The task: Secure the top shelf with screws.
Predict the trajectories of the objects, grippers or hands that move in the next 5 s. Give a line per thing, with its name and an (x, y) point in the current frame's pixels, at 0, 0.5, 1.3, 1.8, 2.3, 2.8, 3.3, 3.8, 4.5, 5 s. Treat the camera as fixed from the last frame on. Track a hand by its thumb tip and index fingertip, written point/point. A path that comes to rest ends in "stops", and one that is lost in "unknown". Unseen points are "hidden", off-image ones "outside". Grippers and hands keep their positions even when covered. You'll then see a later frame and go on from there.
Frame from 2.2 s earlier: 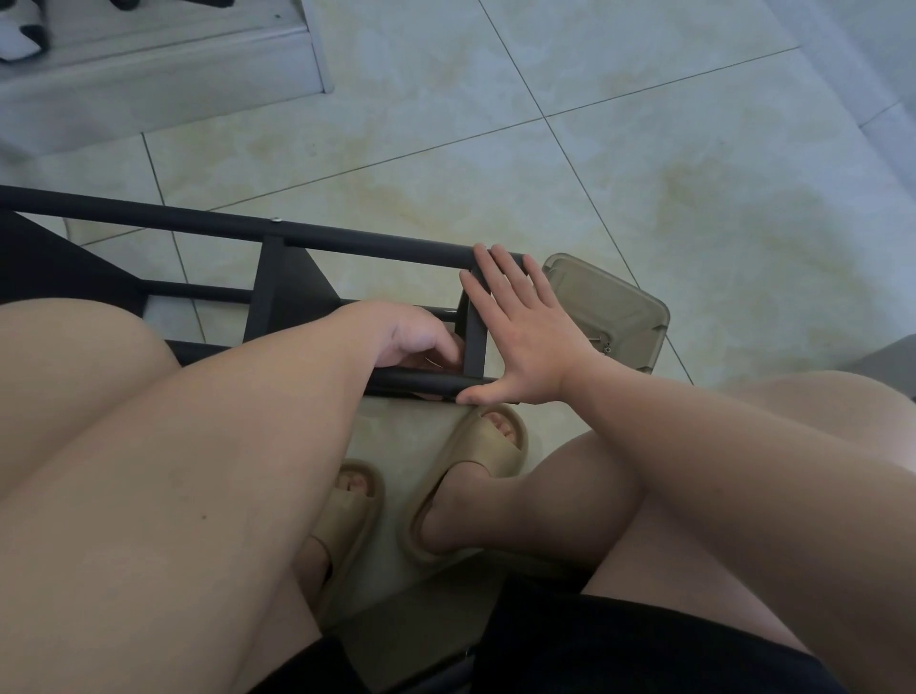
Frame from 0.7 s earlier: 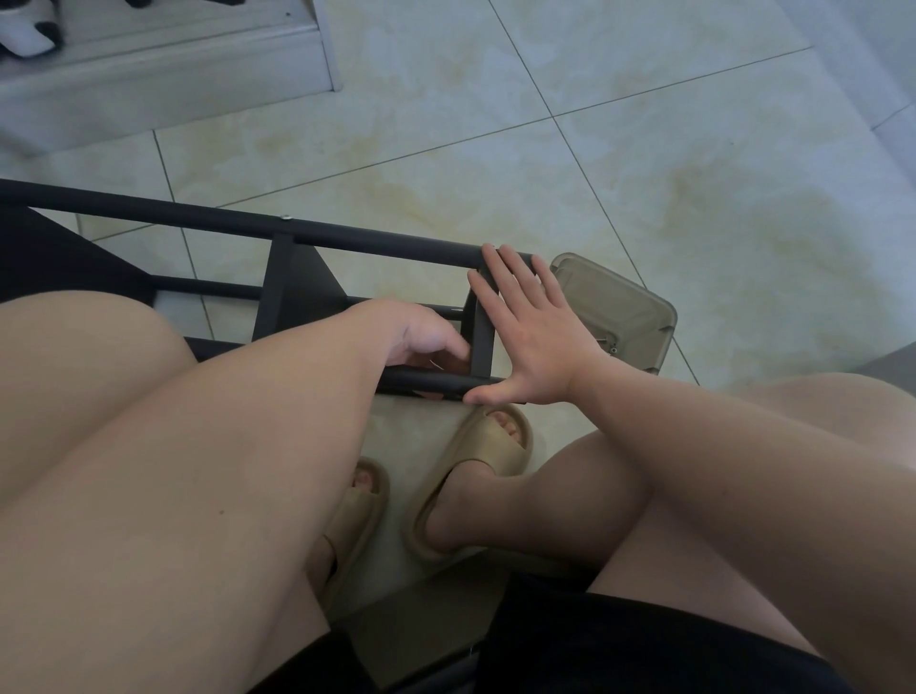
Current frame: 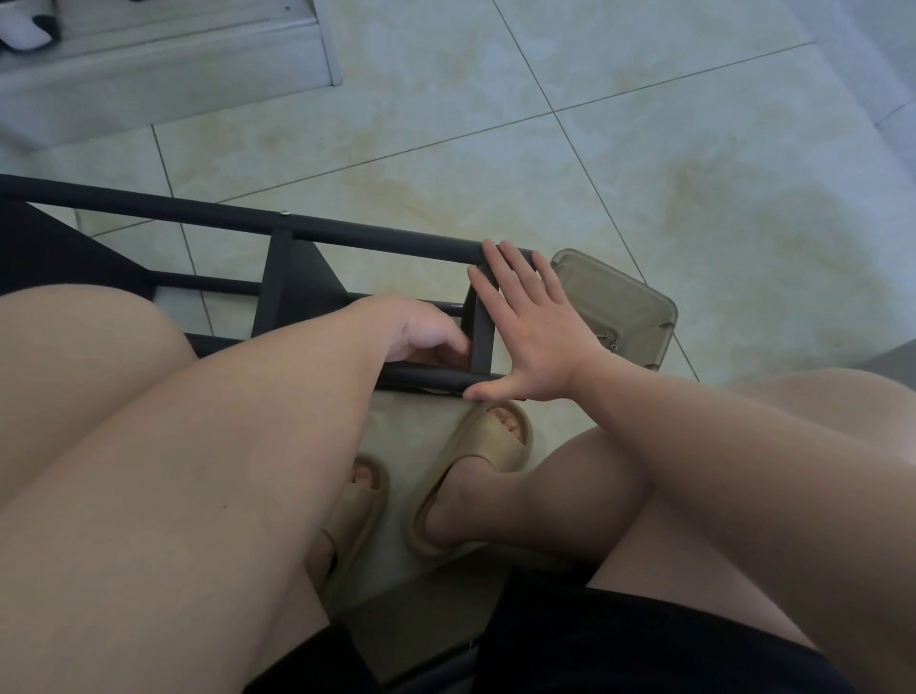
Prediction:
black three-tier shelf rack: (296, 286) (295, 287) (294, 287) (295, 287) (296, 286) (295, 284) (296, 284) (295, 284) (294, 283) (297, 260)
left hand: (469, 365)/(478, 378) (464, 368)/(467, 372) (466, 368)/(479, 368) (469, 368)/(477, 375) (467, 365)/(473, 373) (470, 364)/(476, 371) (471, 363)/(472, 372) (464, 366)/(465, 369) (467, 365)/(471, 371) (437, 298)/(423, 320)
right hand: (459, 388)/(479, 265) (459, 388)/(479, 265) (459, 389)/(479, 264) (459, 388)/(479, 266) (459, 386)/(479, 263) (458, 385)/(479, 263) (460, 386)/(480, 263) (460, 385)/(480, 262) (459, 384)/(479, 263) (468, 337)/(481, 236)

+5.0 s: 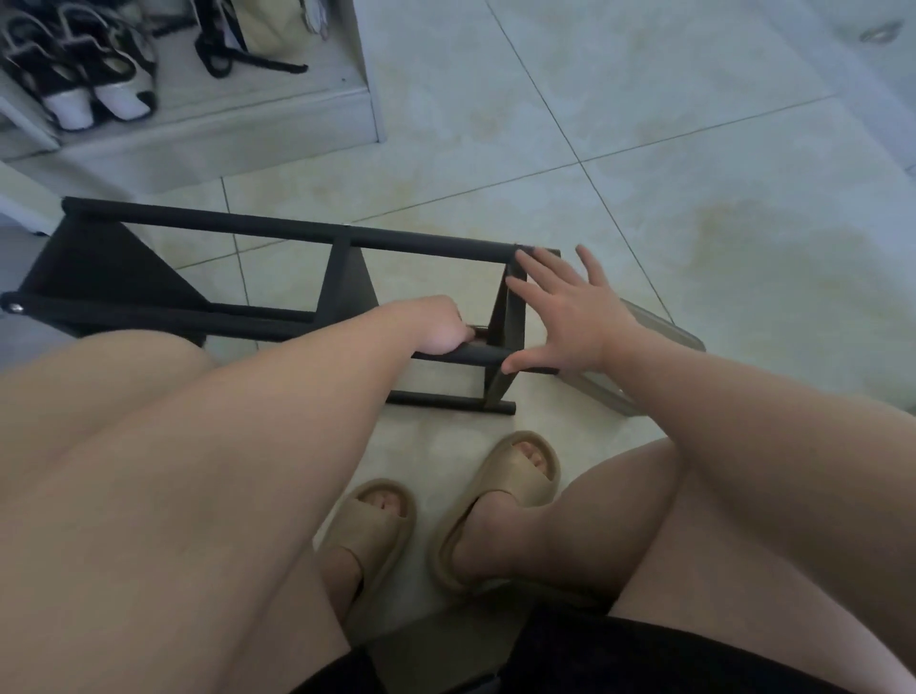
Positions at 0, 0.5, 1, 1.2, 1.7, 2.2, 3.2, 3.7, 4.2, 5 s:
black three-tier shelf rack: (343, 293) (313, 259) (312, 244) (324, 264) (346, 291) (344, 277) stops
left hand: (468, 330)/(454, 350) (357, 270)/(352, 221) (253, 272)/(254, 267) (253, 246)/(254, 242) (263, 235)/(267, 217) (267, 221)/(271, 209) (559, 306)/(568, 275) (568, 370)/(576, 368) (574, 360)/(582, 354) (476, 259)/(465, 275)
right hand: (497, 366)/(511, 273) (479, 250)/(507, 246) (480, 228)/(495, 222) (510, 212)/(510, 205) (504, 190)/(503, 171) (430, 182)/(443, 147) (601, 312)/(605, 279) (632, 380)/(623, 371) (626, 359)/(628, 359) (525, 294)/(514, 288)

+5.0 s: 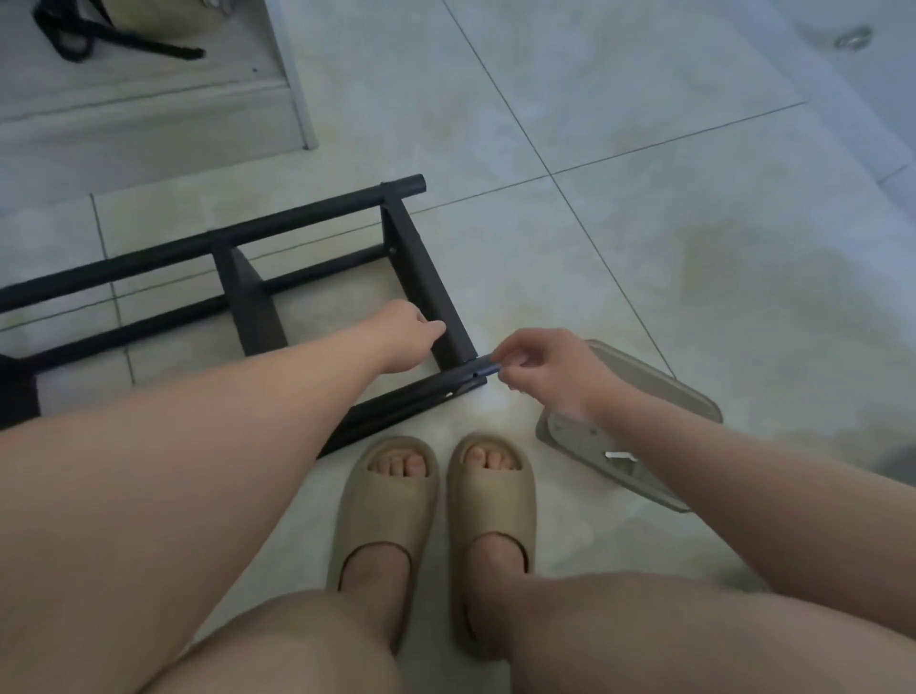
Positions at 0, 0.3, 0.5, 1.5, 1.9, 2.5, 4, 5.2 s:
black three-tier shelf rack: (258, 318) (261, 340) stops
silver screw: (499, 366) (478, 367) (479, 375) stops
left hand: (440, 320)/(425, 337) (469, 338)/(463, 366) (463, 394)/(469, 370) (465, 386)/(470, 369) (453, 384)/(466, 371) (460, 339)/(455, 375) stops
right hand: (507, 372)/(493, 369) (489, 382)/(477, 369) (492, 385)/(487, 376) (486, 393)/(484, 387) (474, 387)/(478, 387) (474, 387)/(481, 391) (475, 382)/(479, 384) (474, 386)/(475, 382)

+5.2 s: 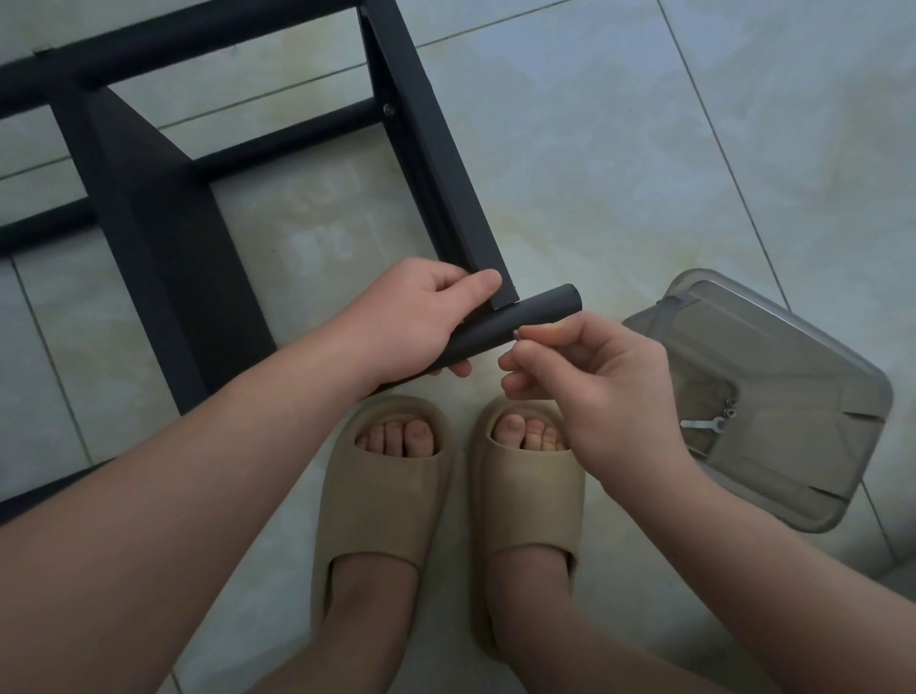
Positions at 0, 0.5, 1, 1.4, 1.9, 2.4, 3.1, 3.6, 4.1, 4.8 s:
black three-tier shelf rack: (162, 258) (170, 259) (169, 256) (160, 248) (156, 255) (402, 350) stops
small silver nut: hidden hidden hidden hidden hidden hidden hidden hidden (718, 360) (477, 327)
left hand: (498, 270)/(483, 322) (500, 269)/(488, 326) (496, 272)/(483, 318) (495, 275)/(485, 319) (483, 274)/(468, 298) (656, 374)/(645, 355) (620, 424)/(622, 433) (614, 426)/(617, 434) (676, 401)/(692, 382) (471, 318)/(517, 280)
right hand: (517, 349)/(520, 345) (510, 348)/(528, 349) (508, 335)/(542, 284) (516, 326)/(538, 273) (507, 334)/(533, 271) (665, 382)/(670, 329) (749, 420)/(731, 416) (732, 411)/(717, 393) (720, 366)/(720, 371) (592, 304)/(579, 283)

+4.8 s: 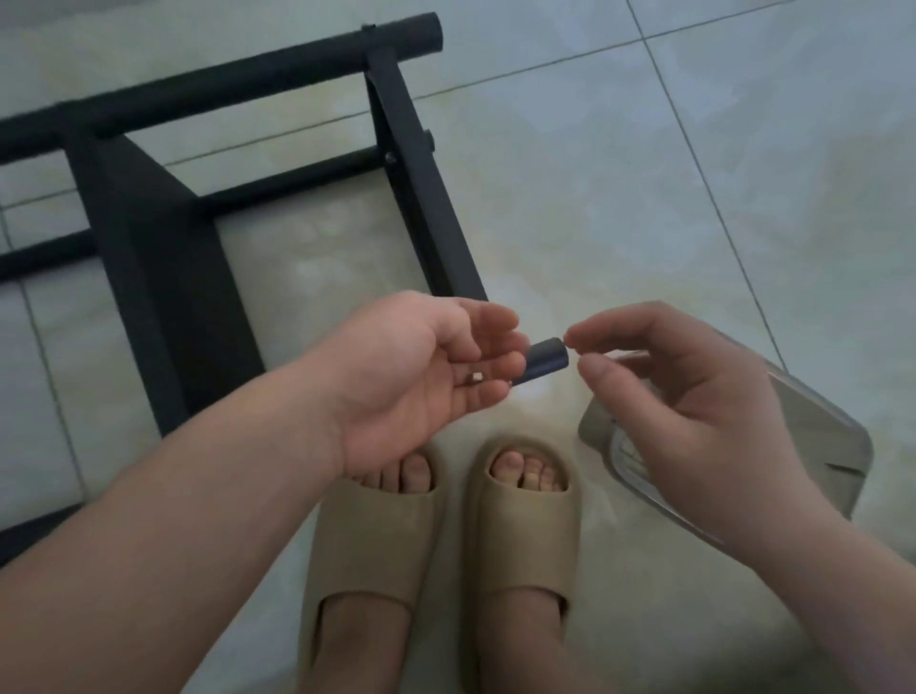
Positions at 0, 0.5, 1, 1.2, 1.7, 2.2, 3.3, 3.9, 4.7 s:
black three-tier shelf rack: (169, 279) (169, 279) (163, 288) (160, 282) (156, 285) (154, 290) stops
left hand: (471, 367)/(517, 334) (413, 340)/(429, 307) (465, 349)/(474, 331) (468, 348)/(474, 332) (476, 349)/(484, 341) (474, 358)/(483, 350) (475, 355)/(487, 353) (475, 358)/(486, 352) (482, 356)/(495, 357)
right hand: (587, 361)/(576, 342) (482, 424)/(474, 274) (476, 408)/(414, 249) (473, 399)/(409, 232) (469, 395)/(419, 220) (467, 397)/(417, 224) stops

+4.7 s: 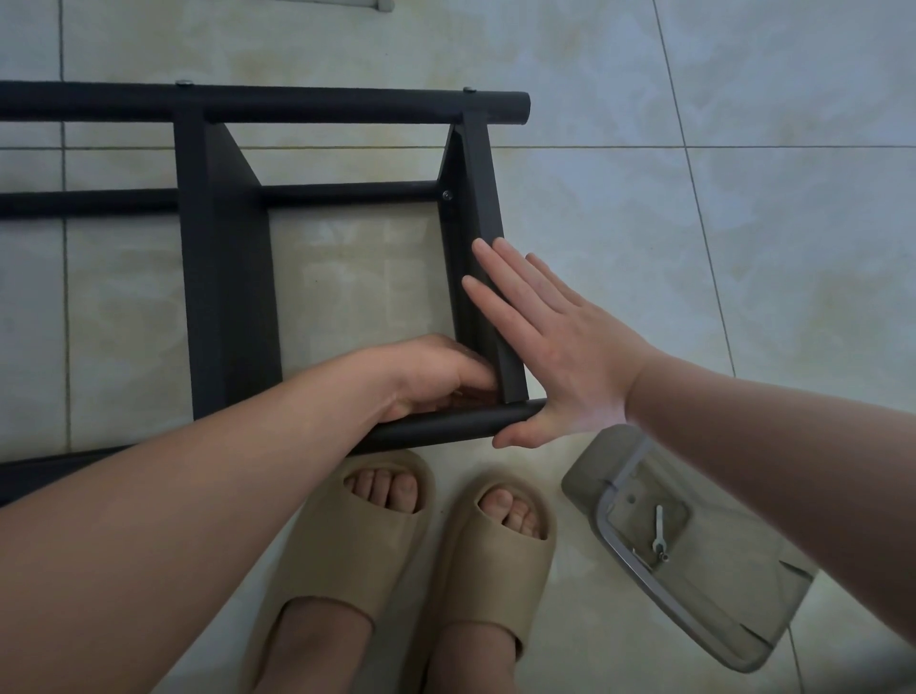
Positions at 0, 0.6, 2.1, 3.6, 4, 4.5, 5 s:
right hand: (483, 432)/(474, 270) (484, 436)/(489, 270) (484, 427)/(501, 300) (477, 436)/(495, 305) (478, 438)/(495, 306) (483, 453)/(492, 306) (482, 445)/(492, 304)

